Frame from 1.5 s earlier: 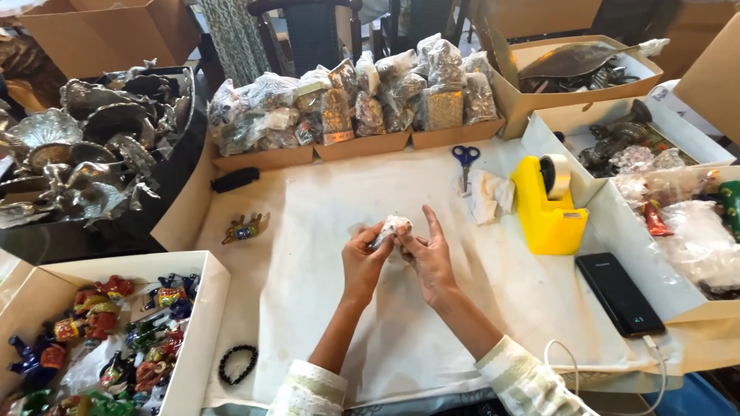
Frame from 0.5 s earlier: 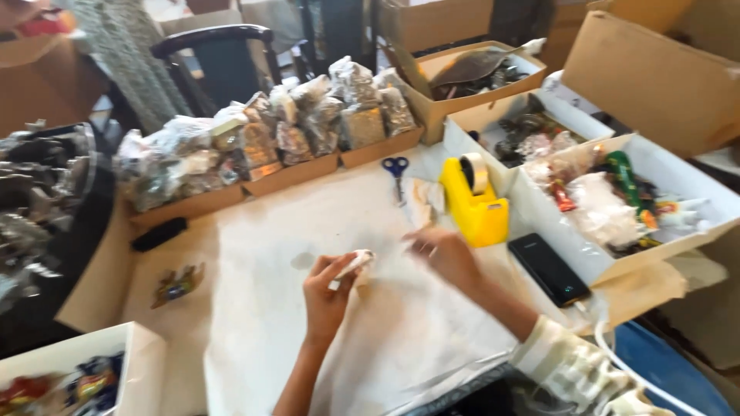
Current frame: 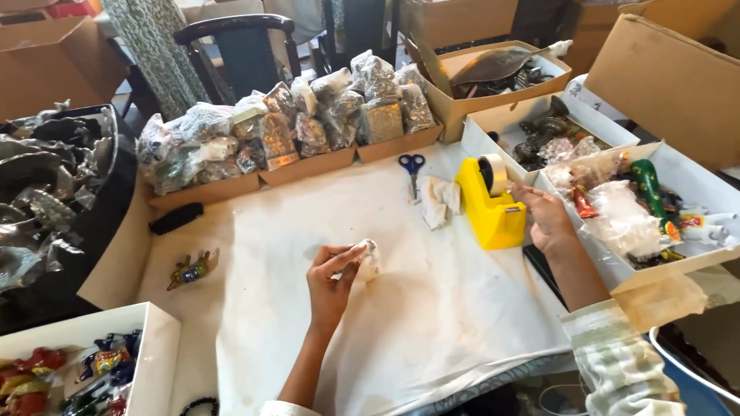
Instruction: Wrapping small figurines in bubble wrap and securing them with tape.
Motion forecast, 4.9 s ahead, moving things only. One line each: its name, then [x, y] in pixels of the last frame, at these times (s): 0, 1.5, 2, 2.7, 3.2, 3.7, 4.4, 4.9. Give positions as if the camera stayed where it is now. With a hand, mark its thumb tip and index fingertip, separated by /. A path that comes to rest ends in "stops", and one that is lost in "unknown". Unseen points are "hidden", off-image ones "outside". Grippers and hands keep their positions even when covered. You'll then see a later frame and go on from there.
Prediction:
bubble-wrapped figurine with orange base: [365, 259] [344, 268] [353, 260] [315, 243] [326, 246] [268, 198] [194, 127] hidden
left hand: [358, 260]/[362, 242] [342, 276]/[319, 235] [352, 276]/[346, 253] [299, 249]/[312, 243] [353, 269]/[305, 240] [292, 213]/[277, 219] [226, 134]/[175, 134] [230, 167]/[190, 131]
right hand: [517, 188]/[514, 186] [343, 256]/[364, 267] [360, 229]/[364, 248] [350, 269]/[343, 255] [350, 270]/[343, 263] [347, 251]/[346, 258] [342, 233]/[347, 243] [355, 241]/[350, 240]

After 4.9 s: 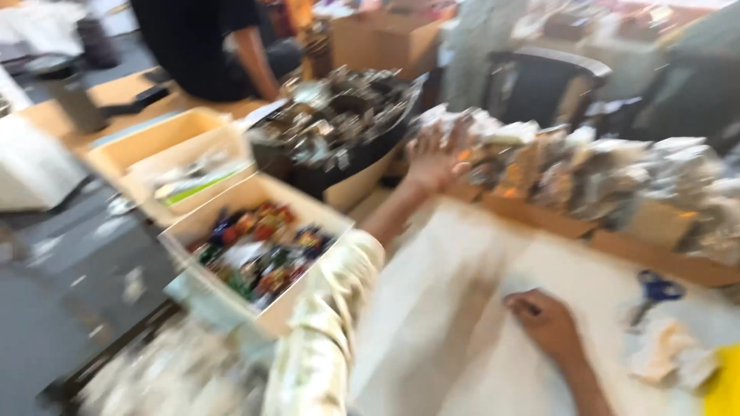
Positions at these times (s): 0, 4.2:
right hand: [516, 306]/[512, 301] [611, 289]/[622, 276]

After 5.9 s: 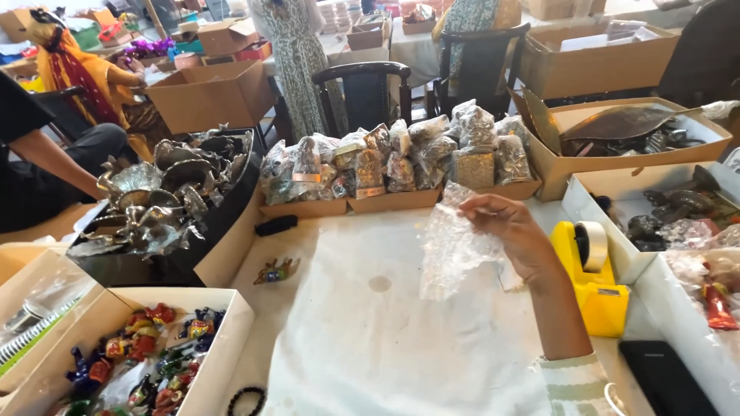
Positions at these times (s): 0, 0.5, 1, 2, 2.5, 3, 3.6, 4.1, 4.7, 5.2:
clear bubble wrap sheet: [453, 243] [451, 234] [435, 228] [456, 273] [466, 264] [428, 268] [425, 295] [444, 283] [447, 286] [451, 288]
small scrap of clear tape: hidden hidden hidden hidden hidden [411, 226] [327, 207] [289, 221] [249, 221] [236, 230]
right hand: [473, 219]/[467, 208] [478, 228]/[468, 216] [466, 221]/[468, 188] [461, 233]/[466, 219] [475, 223]/[476, 211] [473, 258]/[464, 248] [478, 289]/[466, 275] [491, 269]/[480, 261] [485, 273]/[474, 265] [482, 271]/[472, 262]

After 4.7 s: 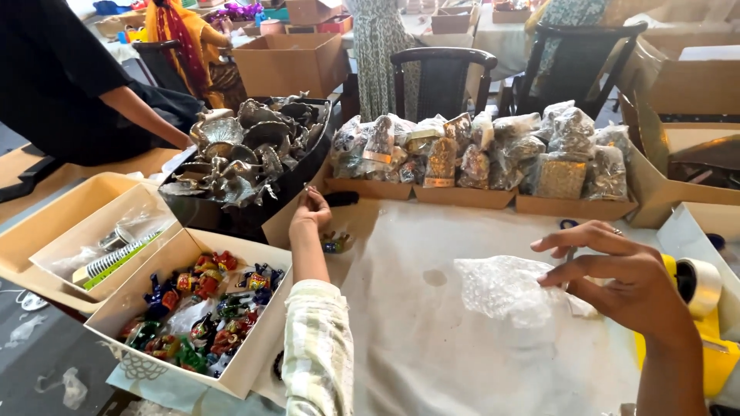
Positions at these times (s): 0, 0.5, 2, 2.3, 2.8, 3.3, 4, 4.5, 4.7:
clear bubble wrap sheet: [511, 289] [514, 292] [510, 285] [502, 281] [522, 258] [502, 272] [466, 275] [495, 327] [496, 334]
left hand: [304, 190]/[307, 187] [296, 199]/[296, 196] [495, 241]/[497, 227] [485, 220]/[481, 205] [489, 224]/[503, 205] [490, 231]/[487, 219] [421, 187]/[426, 186] [297, 156]/[294, 147] [293, 160]/[285, 161]
right hand: [557, 284]/[548, 273] [554, 281]/[546, 270] [535, 246]/[536, 237] [544, 240]/[548, 233] [555, 226]/[587, 192] [560, 226]/[560, 221] [525, 289]/[512, 287] [561, 311]/[550, 291] [564, 314]/[552, 296]

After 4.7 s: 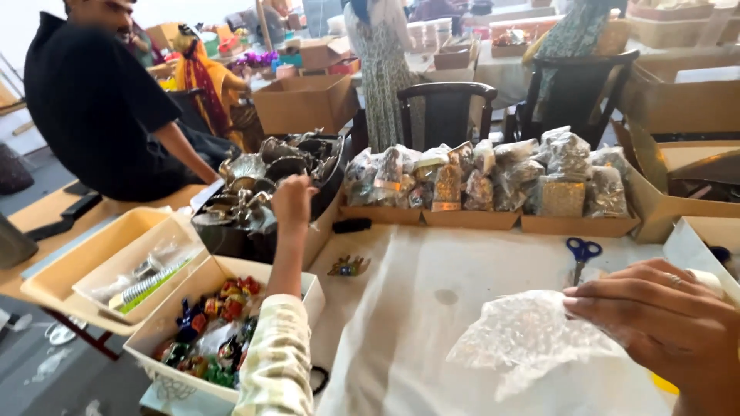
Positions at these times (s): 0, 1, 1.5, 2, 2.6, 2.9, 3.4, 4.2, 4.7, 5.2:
clear bubble wrap sheet: [526, 337] [522, 337] [527, 283] [538, 284] [536, 285] [522, 298] [528, 297] [660, 263] [640, 256] [620, 255]
left hand: [317, 186]/[310, 188] [319, 205]/[319, 189] [513, 292]/[473, 197] [491, 244]/[490, 229] [499, 251]/[507, 236] [489, 257]/[493, 245] [476, 254]/[479, 247] [294, 193]/[279, 176] [287, 249]/[282, 245] [281, 244]/[263, 223]
right hand: [592, 315]/[578, 298] [559, 297]/[560, 283] [566, 245]/[570, 237] [602, 240]/[600, 228] [588, 244]/[587, 234] [589, 250]/[587, 238] [598, 253]/[593, 238] [729, 227]/[731, 232] [709, 227]/[701, 231] [687, 216]/[678, 223]

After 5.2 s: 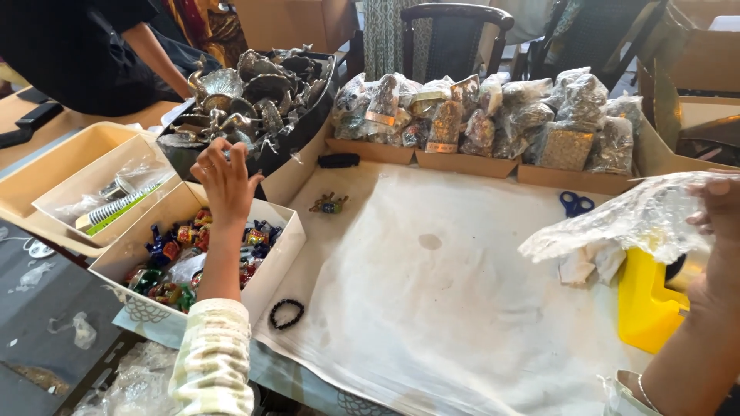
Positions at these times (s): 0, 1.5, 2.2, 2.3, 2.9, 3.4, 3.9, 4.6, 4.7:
clear bubble wrap sheet: [624, 220] [536, 262] [495, 239] [515, 250] [497, 243] [518, 251] [553, 257] [542, 207] [540, 212]
left hand: [264, 176]/[243, 151] [545, 228]/[548, 190] [538, 212]/[541, 185] [539, 216]/[541, 185] [557, 216]/[554, 196] [553, 181]/[546, 179] [552, 204]/[550, 205] [567, 243]/[558, 205] [569, 249]/[556, 208]
right hand: [710, 185]/[696, 192] [547, 226]/[554, 204] [550, 216]/[565, 204] [555, 213]/[567, 204] [567, 208]/[568, 199] [578, 206]/[578, 195] [567, 217]/[590, 201] [568, 224]/[589, 231] [568, 227]/[593, 234]

